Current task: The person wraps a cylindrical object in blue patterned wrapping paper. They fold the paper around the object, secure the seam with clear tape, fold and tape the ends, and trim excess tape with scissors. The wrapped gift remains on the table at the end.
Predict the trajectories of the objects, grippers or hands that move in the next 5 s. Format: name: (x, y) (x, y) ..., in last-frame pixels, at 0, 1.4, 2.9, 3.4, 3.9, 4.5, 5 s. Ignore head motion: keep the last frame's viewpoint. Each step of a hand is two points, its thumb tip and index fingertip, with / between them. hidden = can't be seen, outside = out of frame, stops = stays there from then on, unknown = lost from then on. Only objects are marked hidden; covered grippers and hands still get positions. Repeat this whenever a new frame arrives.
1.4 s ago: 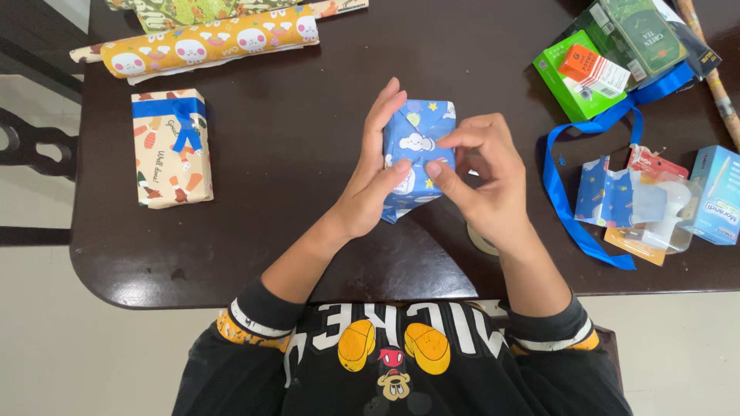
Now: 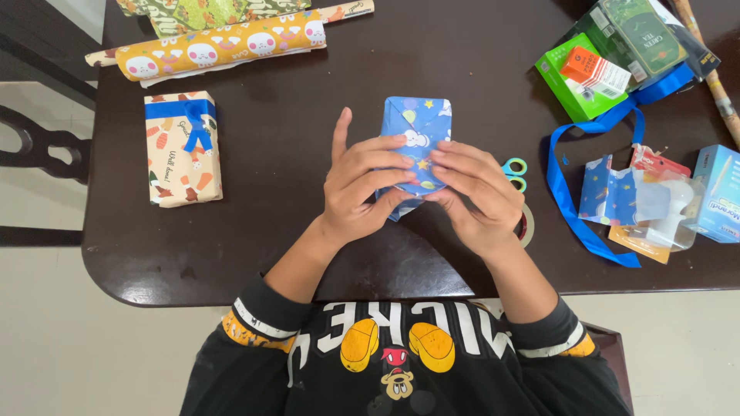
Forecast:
left hand: (416, 190)/(407, 178) (416, 182)/(410, 182) (424, 166)/(416, 156) (421, 150)/(414, 133) (410, 146)/(410, 86) (407, 143)/(412, 96) (417, 140)/(429, 129)
right hand: (421, 192)/(434, 171) (429, 177)/(435, 178) (432, 172)/(443, 162) (433, 159)/(441, 150) (430, 152)/(455, 139) (419, 144)/(450, 83) (445, 135)/(455, 85)

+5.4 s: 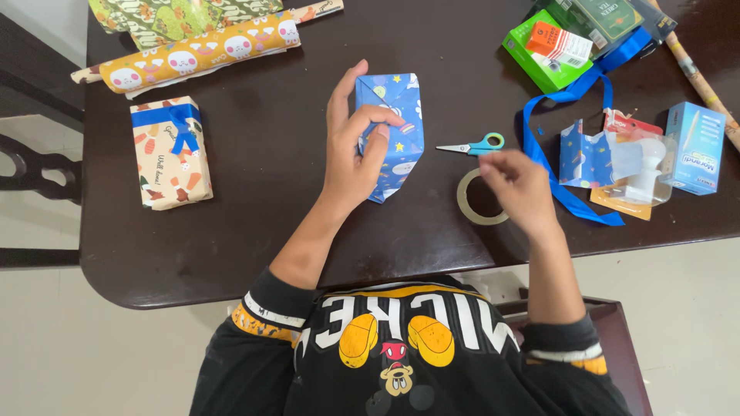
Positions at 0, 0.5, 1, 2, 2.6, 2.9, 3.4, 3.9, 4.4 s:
box wrapped in blue patterned paper: (391, 134) (390, 134) (390, 135) (368, 145) (375, 142) stops
roll of clear tape: (484, 196) (484, 195) (484, 193) (322, 179) (388, 153) (381, 143) (390, 142) (369, 168) (334, 181)
left hand: (380, 132)/(395, 127) (378, 132)/(394, 129) (380, 131)/(371, 117) (391, 183)/(368, 160) (408, 175)/(387, 163) (406, 167)/(385, 160) (387, 158)/(372, 152) (378, 153)/(365, 156) (380, 157)/(363, 156)
right hand: (479, 170)/(480, 160) (467, 173)/(479, 173) (485, 168)/(488, 164) (412, 147)/(400, 151) (383, 140)/(381, 135) (367, 141)/(370, 141) (364, 139)/(361, 137) (364, 146)/(346, 143) (365, 145)/(347, 86)

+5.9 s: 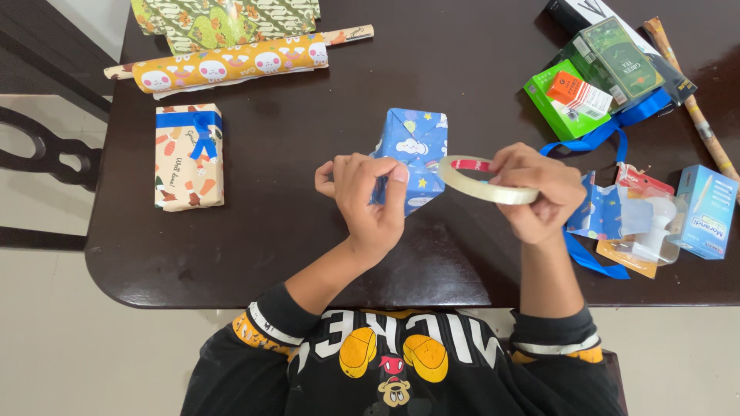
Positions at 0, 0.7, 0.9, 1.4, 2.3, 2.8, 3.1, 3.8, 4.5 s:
box wrapped in blue patterned paper: (413, 156) (413, 156) (413, 154) (407, 147) (401, 148) (382, 104) (391, 107) stops
roll of clear tape: (488, 179) (495, 169) (496, 173) (498, 180) (484, 170) (462, 169) (456, 172) (428, 171) (431, 179)
small teal-handled scissors: (486, 182) (486, 182) (486, 182) (486, 182) (486, 182) (486, 182) (486, 182) (493, 178) (515, 170)
left hand: (403, 168)/(398, 172) (402, 167)/(406, 160) (403, 164)/(405, 159) (402, 176)/(408, 151) (430, 191)/(420, 185) (380, 150)/(342, 103) (391, 161)/(361, 130) (422, 182)/(431, 191) (435, 204)/(437, 200)
right hand: (500, 190)/(502, 184) (508, 177)/(508, 167) (511, 181)/(512, 173) (518, 185)/(514, 189) (481, 189)/(479, 180) (438, 199)/(450, 189) (428, 204)/(442, 191) (511, 190)/(504, 174) (486, 190)/(494, 169)

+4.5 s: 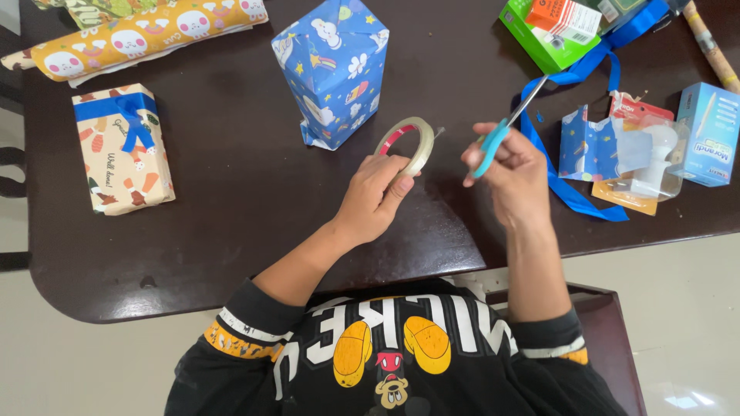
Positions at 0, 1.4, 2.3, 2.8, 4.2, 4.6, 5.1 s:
roll of clear tape: (405, 149) (408, 171) (408, 181) (409, 179) (412, 166) (414, 164) (414, 157)
small teal-handled scissors: (502, 129) (475, 181) (441, 206) (438, 205) (490, 133) (486, 136) (487, 128)
left hand: (412, 178)/(415, 172) (407, 185)/(423, 159) (407, 193)/(426, 153) (405, 191)/(423, 147) (411, 179)/(419, 139) (415, 180)/(420, 136) (420, 180)/(416, 129)
right hand: (470, 154)/(477, 126) (463, 211)/(465, 180) (446, 243)/(439, 214) (443, 240)/(435, 215) (497, 156)/(504, 145) (500, 158)/(499, 156) (463, 140)/(462, 127)

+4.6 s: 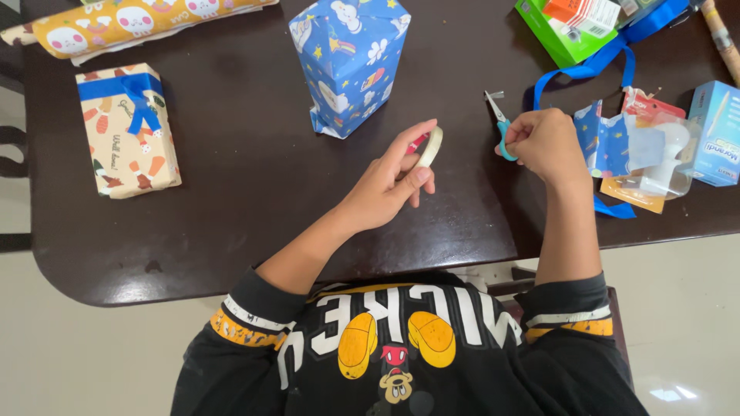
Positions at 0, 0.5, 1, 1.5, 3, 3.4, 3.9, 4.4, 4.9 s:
roll of clear tape: (425, 151) (426, 144) (418, 143) (417, 143) (414, 145) (422, 148) (422, 166) (427, 161) (428, 154)
left hand: (427, 169)/(432, 122) (432, 168)/(428, 115) (434, 175)/(432, 117) (437, 181)/(430, 124) (448, 193)/(447, 142) (452, 196)/(457, 145) (450, 185)/(452, 146) (438, 172)/(443, 150) (434, 170)/(441, 134)
right hand: (511, 146)/(510, 143) (477, 127)/(476, 113) (448, 142)/(450, 133) (452, 147)/(455, 121) (450, 171)/(461, 160) (467, 161)/(470, 159) (465, 155)/(471, 155) (457, 154)/(466, 127) (446, 146)/(449, 136)

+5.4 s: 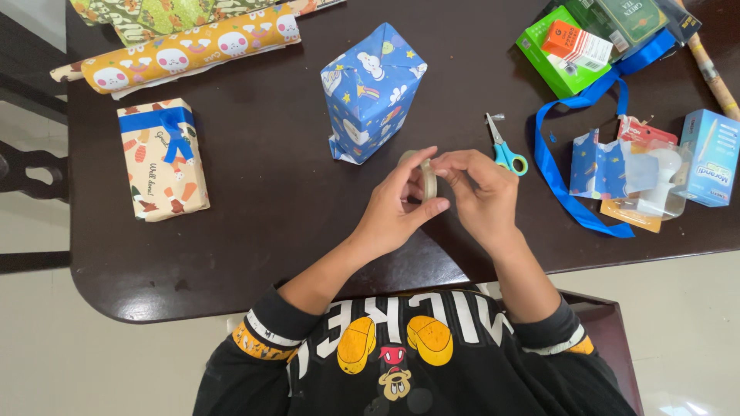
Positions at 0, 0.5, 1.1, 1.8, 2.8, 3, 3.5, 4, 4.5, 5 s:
box wrapped in blue patterned paper: (371, 92) (371, 92) (377, 118) (367, 118) (369, 115) (369, 114) (368, 109) (384, 99) stops
roll of clear tape: (421, 179) (419, 185) (424, 193) (438, 165) (441, 150) stops
left hand: (446, 206)/(432, 149) (406, 175)/(395, 151) (375, 145)/(360, 120) (386, 148)/(370, 128) stops
right hand: (442, 166)/(442, 163) (441, 150)/(440, 148) (419, 138)/(420, 137) (390, 107)/(381, 103) (365, 92)/(362, 90) (360, 95)/(360, 88) (357, 91)/(355, 55) (359, 88)/(357, 49) (357, 85)/(360, 60) (379, 30)/(374, 27)

